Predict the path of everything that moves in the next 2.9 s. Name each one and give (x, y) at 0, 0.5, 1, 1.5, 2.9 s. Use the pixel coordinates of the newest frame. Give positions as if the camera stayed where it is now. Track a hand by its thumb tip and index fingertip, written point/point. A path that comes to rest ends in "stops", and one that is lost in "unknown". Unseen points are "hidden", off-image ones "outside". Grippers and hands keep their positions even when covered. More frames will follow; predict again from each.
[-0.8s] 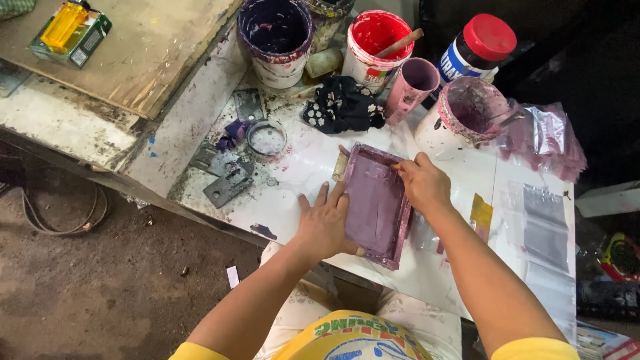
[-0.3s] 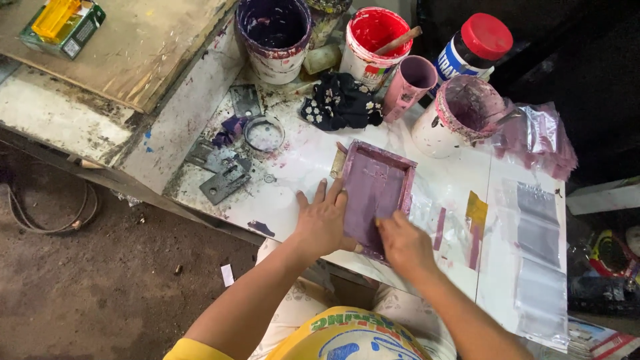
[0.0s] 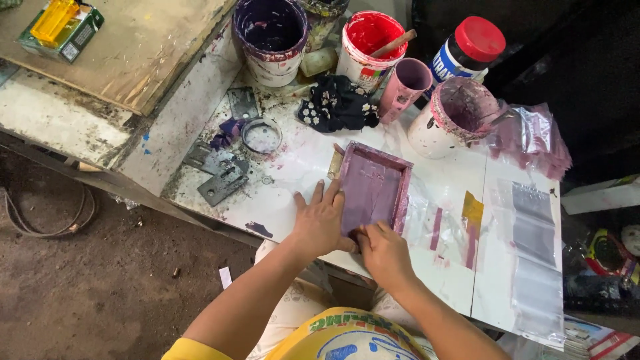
small orange squeegee: (394, 168) (396, 170) (387, 170) (380, 170) (373, 200)
right hand: (357, 234)/(362, 240) (396, 171)/(399, 173) (376, 186)/(378, 184) (381, 178)/(383, 176) (373, 205)/(373, 201)

